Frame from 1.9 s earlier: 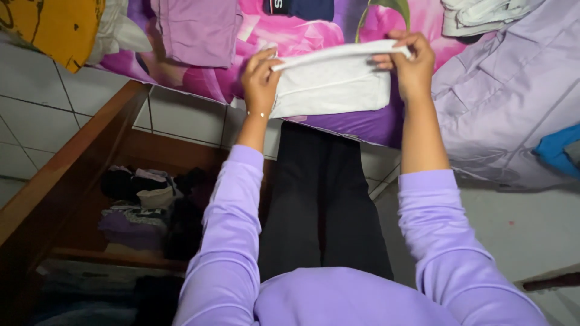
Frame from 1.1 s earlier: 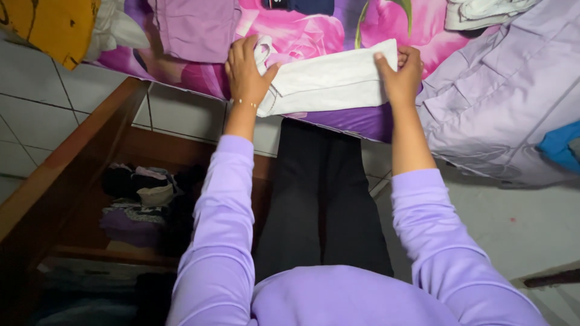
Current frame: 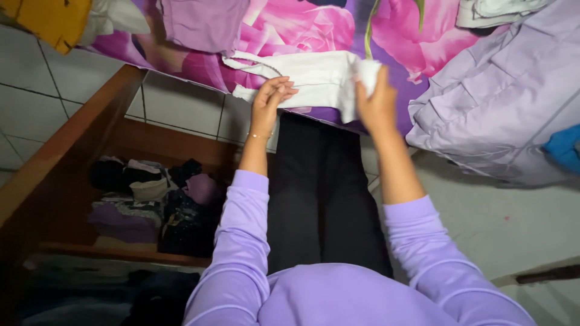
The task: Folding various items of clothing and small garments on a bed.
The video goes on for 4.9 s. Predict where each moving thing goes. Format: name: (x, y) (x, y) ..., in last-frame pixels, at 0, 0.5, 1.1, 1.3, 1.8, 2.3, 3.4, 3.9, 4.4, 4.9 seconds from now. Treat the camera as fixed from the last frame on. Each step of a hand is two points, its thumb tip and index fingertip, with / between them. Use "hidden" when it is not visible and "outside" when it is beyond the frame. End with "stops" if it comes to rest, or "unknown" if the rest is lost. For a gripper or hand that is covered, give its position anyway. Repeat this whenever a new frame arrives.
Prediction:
white tank top with lace straps: (313, 80) (291, 88) (392, 87) (441, 66) (441, 96) stops
plain white tank top: (497, 12) (497, 12) (497, 12) (497, 12) (485, 27) (423, 129) (438, 115) (429, 133) (455, 154) (382, 132)
left hand: (280, 86)/(284, 78) (276, 90)/(267, 72) (308, 94)/(342, 83) (326, 62)/(365, 60) (313, 109)/(323, 106) (387, 87)/(409, 86) (412, 129)/(410, 122) (358, 101)/(366, 94) (445, 189)/(447, 192) (316, 100)/(333, 88)
right hand: (357, 78)/(376, 65) (320, 80)/(337, 67) (329, 127)/(346, 121) (355, 113)/(370, 109) (501, 29)/(522, 7) (396, 172)/(395, 162) (423, 144)/(430, 140) (516, 124)/(519, 122) (409, 136)/(407, 125) (421, 138)/(415, 121)

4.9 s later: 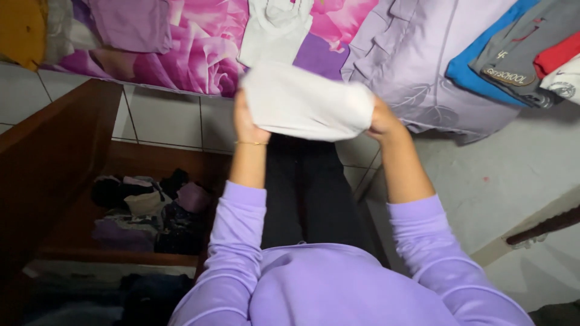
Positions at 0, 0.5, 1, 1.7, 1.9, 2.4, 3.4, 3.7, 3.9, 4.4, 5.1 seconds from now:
plain white tank top: (306, 104) (270, 103) (314, 121) (340, 96) (364, 59) (299, 70) (306, 65) (310, 84) (306, 88) (316, 121) (314, 40)
left hand: (243, 86)/(259, 73) (321, 132)/(320, 125) (265, 157)/(256, 149) (265, 147)/(256, 142) (240, 112)/(236, 124) (248, 125)/(257, 117) (297, 94)/(306, 80) (285, 73)/(291, 62) (270, 82)/(270, 77) (250, 135)/(253, 127) (223, 39)/(220, 27)
right hand: (351, 106)/(344, 91) (314, 144)/(302, 109) (353, 160)/(357, 151) (426, 74)/(428, 68) (472, 62)/(474, 53) (367, 111)/(361, 100) (317, 120)/(315, 112) (348, 125)/(347, 123) (366, 120)/(366, 122) (379, 115)/(376, 109) outside

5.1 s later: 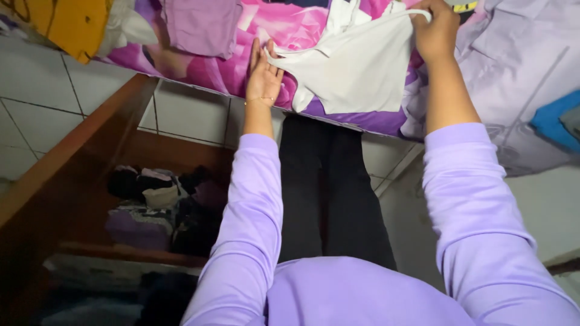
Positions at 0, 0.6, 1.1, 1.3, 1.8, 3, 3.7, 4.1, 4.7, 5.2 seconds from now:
plain white tank top: (358, 68) (363, 69) (365, 69) (365, 68) (359, 74) (349, 72) (337, 71) stops
left hand: (261, 52)/(258, 38) (283, 64)/(263, 42) (320, 48)/(320, 36) (312, 46)/(313, 38) (298, 60)/(306, 63) (296, 82)/(280, 77) (254, 100)/(256, 89) (301, 109)/(288, 101) (313, 98)/(312, 104) (320, 76)/(323, 77)
right hand: (414, 14)/(415, 9) (418, 14)/(421, 9) (414, 16)/(428, 14) (428, 17)/(431, 10) (421, 60)/(412, 60) (406, 64)/(422, 48) (379, 97)/(398, 85) (382, 94)/(390, 88) (392, 86)/(404, 78) (379, 61)/(404, 57)

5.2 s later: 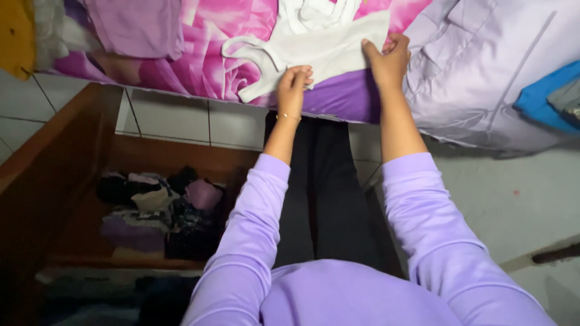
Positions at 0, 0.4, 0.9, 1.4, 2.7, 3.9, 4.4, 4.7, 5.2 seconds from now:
plain white tank top: (322, 54) (302, 49) (290, 63) (286, 66) (324, 40) (293, 23) stops
grey sock with black and yellow trim: outside outside outside outside outside outside (365, 11) (349, 50) (342, 41)
grey sock with black and yellow trim: hidden hidden hidden hidden hidden hidden (339, 18) (357, 41) (333, 32)
left hand: (303, 65)/(307, 65) (314, 71)/(316, 57) (278, 67)/(273, 57) (262, 82)/(253, 76) (299, 67)/(293, 73) (308, 59)/(304, 55) (315, 30)/(319, 24) (332, 48)/(332, 48) (306, 68)/(308, 68)
right hand: (364, 43)/(390, 36) (337, 65)/(350, 53) (311, 66)/(326, 56) (305, 85)/(307, 64) (332, 76)/(341, 80) outside (370, 44)/(374, 26) (351, 79)/(353, 74) (335, 59)/(341, 42)

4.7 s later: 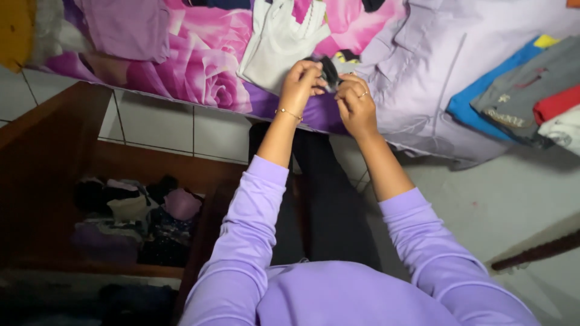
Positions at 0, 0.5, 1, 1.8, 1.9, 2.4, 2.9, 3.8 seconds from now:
grey sock with black and yellow trim: (337, 69) (331, 61) (329, 91) outside (403, 291) hidden hidden hidden
grey sock with black and yellow trim: (344, 62) (318, 47) stops
left hand: (322, 67)/(322, 67) (298, 85)/(300, 84) (307, 87)/(309, 87) (402, 212)/(401, 172) (395, 196)/(398, 161) unknown
right hand: (339, 96)/(341, 92) (324, 77)/(330, 62) (329, 124)/(333, 126) outside outside outside outside unknown

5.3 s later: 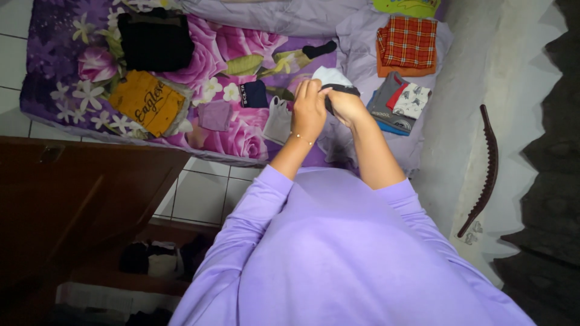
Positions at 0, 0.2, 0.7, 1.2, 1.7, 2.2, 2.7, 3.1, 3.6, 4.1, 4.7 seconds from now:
grey sock with black and yellow trim: (333, 81) (328, 91) (304, 92) (297, 94) (301, 103) (299, 108) (365, 147) (398, 171) (412, 163) (437, 114) (428, 115)
left hand: (328, 88)/(323, 84) (312, 86)/(305, 88) (268, 80)/(268, 90) (254, 84)/(235, 72) (276, 92)/(262, 77) (271, 93)/(262, 83) (373, 148)/(372, 119) (400, 175)/(395, 176) (411, 187)/(406, 183) (397, 172)/(393, 170) (322, 148)/(321, 140)
right hand: (326, 91)/(321, 91) (318, 97)/(318, 94) (337, 91)/(337, 92) (350, 88)/(353, 82) (334, 113)/(333, 104) (325, 127)/(329, 119) (381, 139)/(376, 140) (440, 152)/(436, 145) (432, 148)/(432, 140) (441, 112)/(445, 100) (439, 127)/(456, 115)

